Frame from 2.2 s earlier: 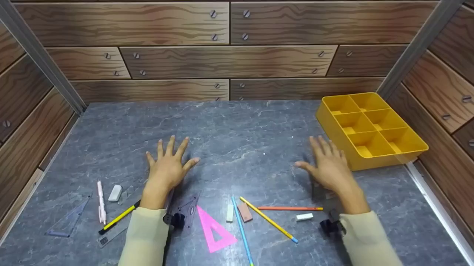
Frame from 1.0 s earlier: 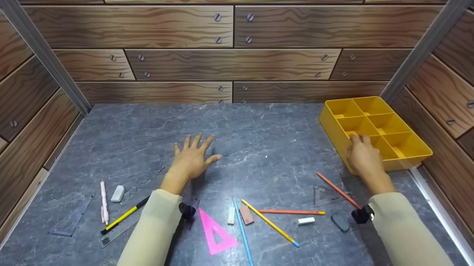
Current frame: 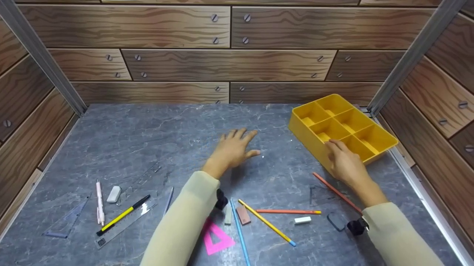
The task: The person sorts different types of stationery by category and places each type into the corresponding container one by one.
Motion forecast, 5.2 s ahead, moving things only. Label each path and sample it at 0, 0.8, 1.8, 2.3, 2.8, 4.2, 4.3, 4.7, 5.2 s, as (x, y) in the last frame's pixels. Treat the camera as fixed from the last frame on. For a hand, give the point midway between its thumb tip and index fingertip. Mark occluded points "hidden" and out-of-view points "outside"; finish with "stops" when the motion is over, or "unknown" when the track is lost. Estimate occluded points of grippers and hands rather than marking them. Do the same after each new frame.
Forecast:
yellow six-compartment organizer tray: (342, 132) (317, 132) (298, 134) (286, 136) (271, 138) (253, 146) (253, 146) (249, 148) (247, 152)
left hand: (265, 144) (281, 142) (270, 149) (258, 155) (242, 161) (219, 154) (219, 154) (214, 156) (211, 160)
right hand: (331, 151) (316, 158) (308, 159) (307, 164) (296, 166) (300, 155) (301, 155) (299, 157) (296, 161)

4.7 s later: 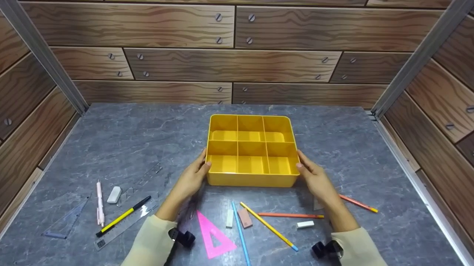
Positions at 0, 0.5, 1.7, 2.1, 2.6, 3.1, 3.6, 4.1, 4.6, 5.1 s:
yellow six-compartment organizer tray: (252, 150) (250, 154) (249, 165) stops
left hand: (216, 158) (213, 162) (212, 177) (212, 169) stops
right hand: (302, 160) (299, 164) (301, 178) (302, 178) (308, 186) (309, 203) (303, 215) (306, 219) (314, 220) (318, 218)

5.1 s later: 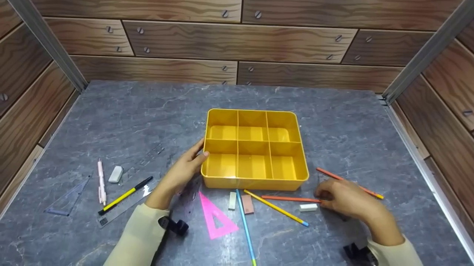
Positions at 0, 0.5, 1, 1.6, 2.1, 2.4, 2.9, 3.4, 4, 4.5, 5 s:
orange-red pencil with yellow end: (295, 199) (296, 199) (299, 187) (315, 167) (317, 154) (312, 153) (297, 161) (294, 157) stops
right hand: (322, 202) (324, 203) (327, 187) (347, 161) (349, 148) (338, 145) (315, 151) (310, 142) (309, 139) (317, 146) (333, 158)

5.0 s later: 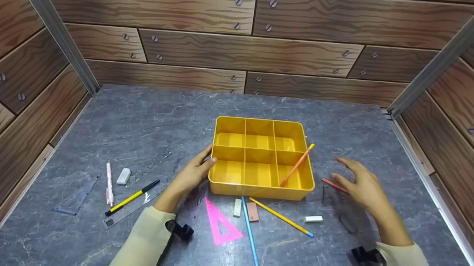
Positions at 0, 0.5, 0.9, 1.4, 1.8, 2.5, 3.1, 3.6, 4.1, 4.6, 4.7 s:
orange-red pencil with yellow end: (338, 187) (338, 187) (338, 187) (353, 192) (353, 190) (355, 193) (352, 187) (346, 179) (340, 167) (322, 165) (318, 165)
right hand: (338, 169) (352, 179) (357, 190) (357, 199) (361, 201) (364, 201) (359, 194) (355, 184) (350, 172) (334, 167) (330, 166)

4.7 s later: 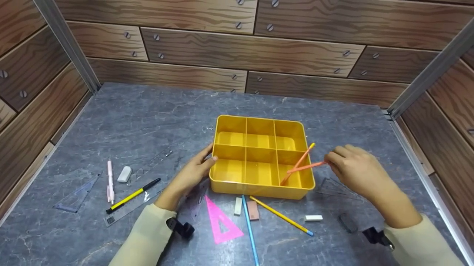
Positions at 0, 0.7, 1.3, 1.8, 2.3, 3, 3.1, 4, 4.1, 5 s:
orange-red pencil with yellow end: (319, 164) (305, 168) (298, 168) (296, 168) (298, 165) stops
right hand: (331, 165) (316, 163) (308, 163) (307, 164) (305, 170) (307, 185) (307, 187) (304, 197) (307, 195) (334, 184)

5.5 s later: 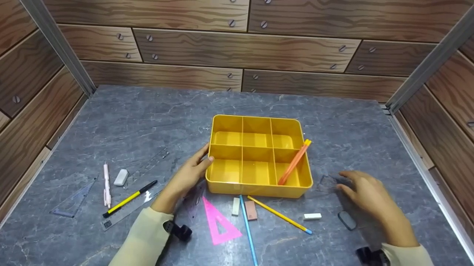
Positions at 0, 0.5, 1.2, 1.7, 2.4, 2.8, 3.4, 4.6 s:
clear plastic set square: (329, 184) (329, 184) (331, 185) (332, 186) (328, 174) (329, 163) (330, 145) (296, 131)
right hand: (341, 181) (340, 182) (345, 187) (345, 186) (342, 179) (343, 169) (343, 149) (307, 132)

